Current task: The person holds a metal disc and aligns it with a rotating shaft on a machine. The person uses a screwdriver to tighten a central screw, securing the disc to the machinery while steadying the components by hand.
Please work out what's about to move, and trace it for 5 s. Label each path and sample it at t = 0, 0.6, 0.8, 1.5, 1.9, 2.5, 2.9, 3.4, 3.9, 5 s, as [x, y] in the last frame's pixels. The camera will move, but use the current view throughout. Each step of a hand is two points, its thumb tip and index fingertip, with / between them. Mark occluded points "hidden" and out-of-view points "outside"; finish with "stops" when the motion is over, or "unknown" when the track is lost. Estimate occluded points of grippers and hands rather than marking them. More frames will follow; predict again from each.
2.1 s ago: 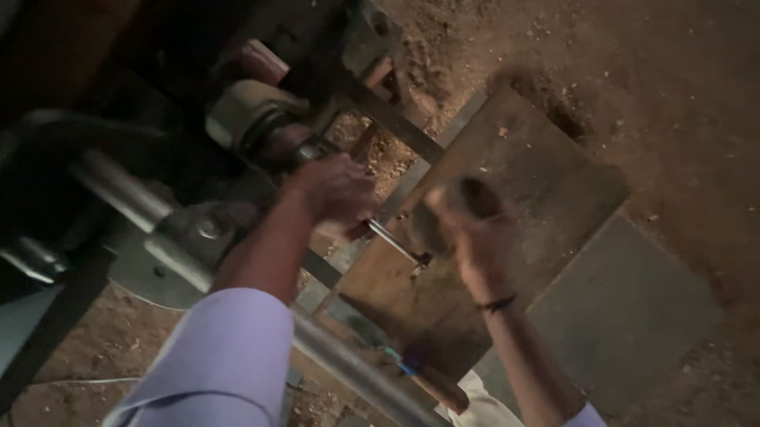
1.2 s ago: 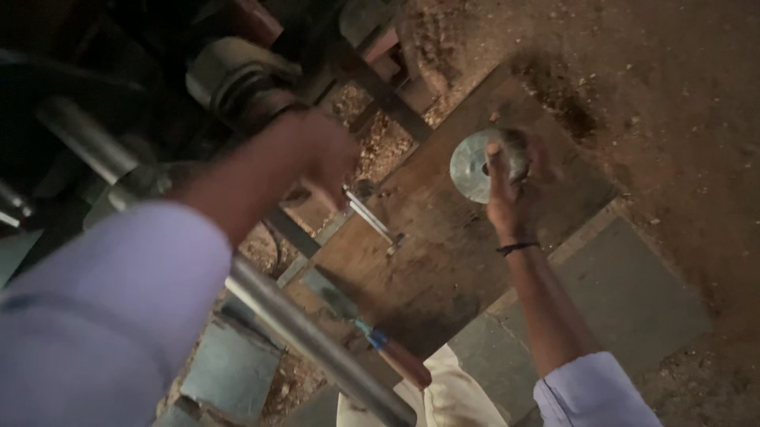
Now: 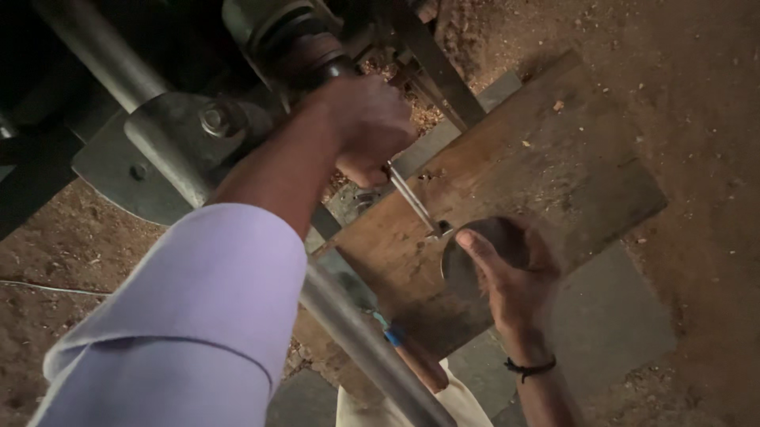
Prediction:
round metal disc with center hole: [484, 257] [472, 258] [479, 258] [473, 266] [465, 229] [469, 224] [457, 220] [473, 221] [473, 241] [458, 219]
right hand: [468, 234]/[488, 221] [460, 231]/[481, 229] [466, 236]/[483, 237] [456, 236]/[467, 229] [450, 207]/[460, 217] [452, 198]/[469, 192] [443, 199]/[466, 181] [461, 198]/[476, 195] [459, 211]/[476, 192] [446, 198]/[465, 189]

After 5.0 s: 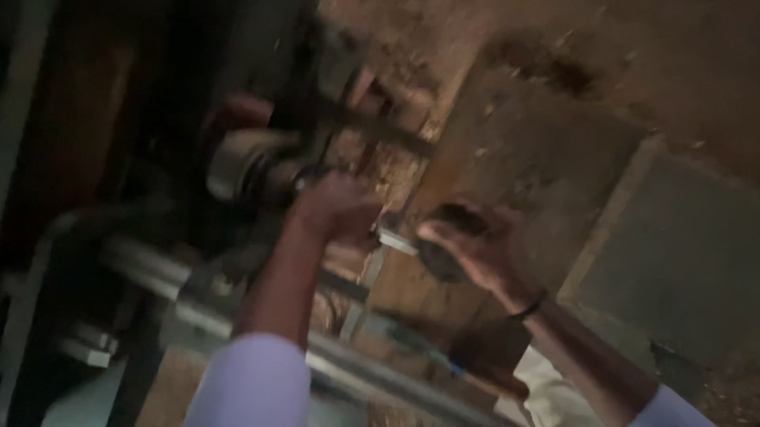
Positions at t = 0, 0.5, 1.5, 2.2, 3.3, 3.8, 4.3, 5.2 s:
round metal disc with center hole: [451, 242] [472, 266] [509, 189] [485, 267] [468, 256] [469, 258] [461, 236] [475, 244]
left hand: [368, 247]/[358, 225] [372, 246]/[360, 222] [371, 245]/[354, 233] [380, 250]/[360, 228] [379, 243]/[373, 228] [374, 246]/[374, 225] [367, 235]/[362, 224] [371, 248]/[370, 237]
right hand: [432, 231]/[444, 215] [440, 243]/[454, 224] [502, 165]/[514, 159] [462, 260]/[471, 236] [442, 253]/[450, 235] [438, 249]/[451, 226] [441, 235]/[454, 217] [448, 240]/[453, 229]

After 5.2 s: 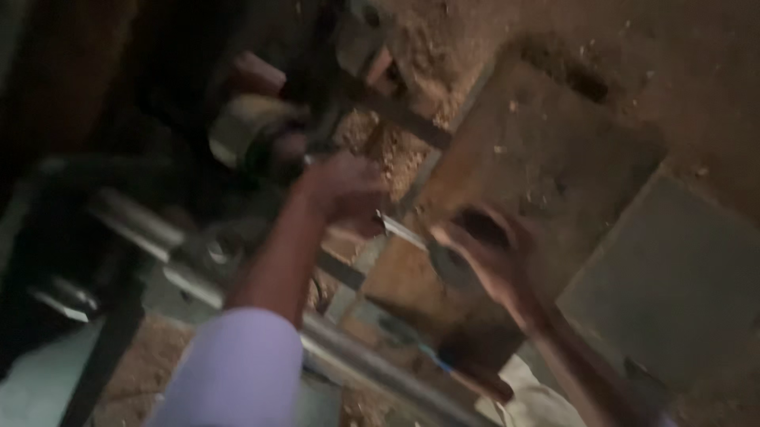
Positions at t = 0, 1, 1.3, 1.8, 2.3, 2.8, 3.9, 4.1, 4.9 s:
round metal disc with center hole: [468, 248] [451, 243] [457, 244] [476, 263] [445, 231] [464, 260] [447, 240] [462, 261] [456, 244]
left hand: [363, 239]/[363, 228] [365, 241]/[353, 220] [363, 239]/[352, 217] [368, 236]/[359, 220] [362, 232]/[352, 219] [375, 234]/[384, 204] [365, 236]/[354, 215] [373, 243]/[358, 215] [366, 230]/[358, 208]
right hand: [442, 241]/[448, 230] [433, 235]/[448, 215] [440, 237]/[454, 224] [441, 227]/[456, 214] [430, 215]/[444, 206] [430, 234]/[444, 213] [433, 231]/[446, 214] [432, 247]/[442, 230] [437, 231]/[450, 216]

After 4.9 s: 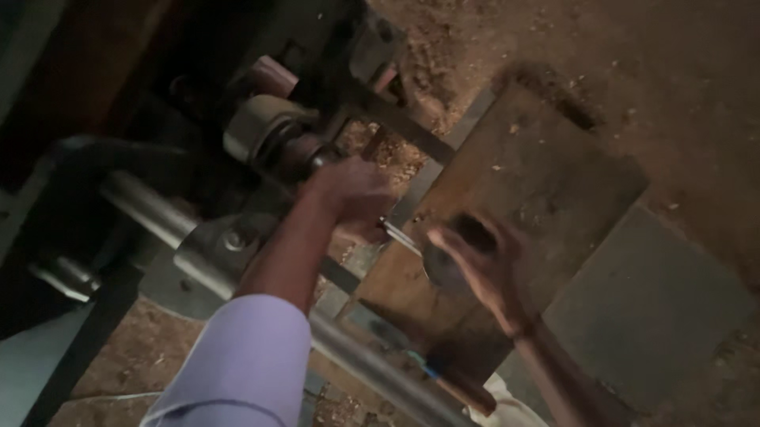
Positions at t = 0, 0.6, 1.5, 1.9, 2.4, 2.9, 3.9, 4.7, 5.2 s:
round metal disc with center hole: [460, 251] [521, 166] [485, 222] [485, 222] [485, 222] [485, 222] [528, 197] [477, 270] [479, 268]
left hand: [370, 233]/[362, 212] [371, 234]/[363, 210] [370, 232]/[359, 207] [373, 232]/[361, 210] [372, 228]/[360, 202] [377, 227]/[355, 209] [357, 238]/[343, 220] [365, 248]/[355, 223] [368, 241]/[345, 222]
right hand: [443, 238]/[456, 225] [523, 137]/[531, 142] [498, 211]/[518, 195] [430, 269]/[428, 250] [432, 276]/[430, 255] [438, 279]/[429, 262] [528, 194]/[530, 191] [479, 269]/[469, 270] [475, 277]/[468, 277]

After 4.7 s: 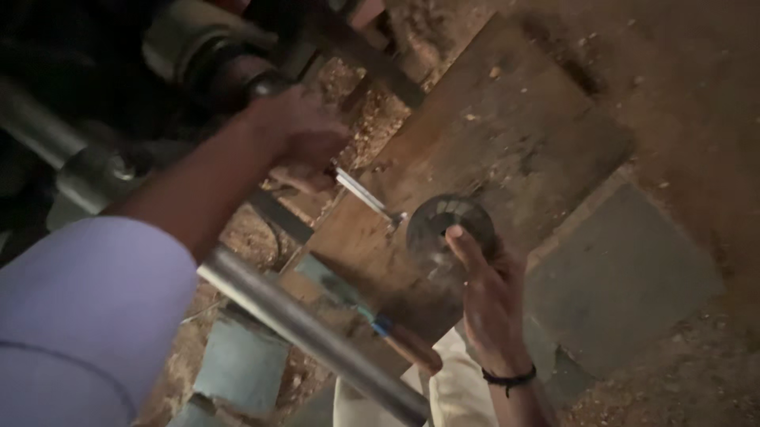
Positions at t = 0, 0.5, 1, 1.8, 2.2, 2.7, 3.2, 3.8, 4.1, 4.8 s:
round metal disc with center hole: [451, 235] [455, 232] [477, 236] [448, 231] [444, 228] [446, 245] [453, 247] [449, 247] [445, 250] [444, 238]
left hand: [324, 195]/[316, 163] [330, 187]/[304, 161] [333, 183]/[314, 159] [331, 180]/[313, 155] [323, 176]/[309, 158] [321, 173]/[305, 159] [325, 188]/[314, 160] [326, 188]/[310, 162] [323, 181]/[310, 166] [319, 181]/[310, 158]
right hand: [454, 235]/[444, 235] [448, 243]/[441, 243] [498, 244]/[498, 235] [456, 227]/[458, 224] [453, 221]/[451, 214] [443, 245]/[443, 246] [452, 245]/[454, 254] [445, 243]/[442, 243] [440, 242]/[448, 232] [440, 247]/[439, 251]

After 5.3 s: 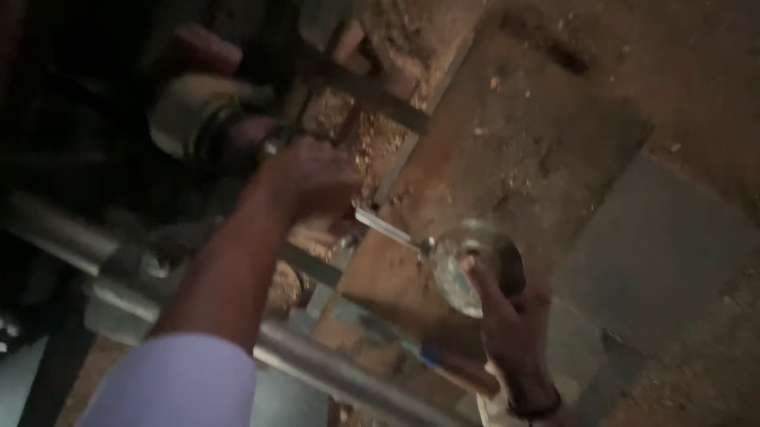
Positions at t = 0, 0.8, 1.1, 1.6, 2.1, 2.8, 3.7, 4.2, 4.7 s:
round metal disc with center hole: [477, 268] [497, 201] [491, 196] [487, 194] [460, 187] [493, 181] [496, 145] [462, 166] [476, 201]
left hand: [342, 227]/[335, 198] [337, 231]/[333, 207] [340, 232]/[331, 213] [343, 228]/[333, 209] [340, 227]/[332, 205] [343, 227]/[335, 198] [340, 223]/[338, 197] [336, 223]/[331, 204] [341, 224]/[330, 207]
right hand: [472, 258]/[477, 249] [482, 217]/[498, 192] [475, 213]/[499, 177] [475, 210]/[490, 184] [494, 206]/[485, 204] [507, 217]/[509, 175] [531, 158]/[522, 152] [499, 193]/[492, 161] [479, 195]/[488, 177]

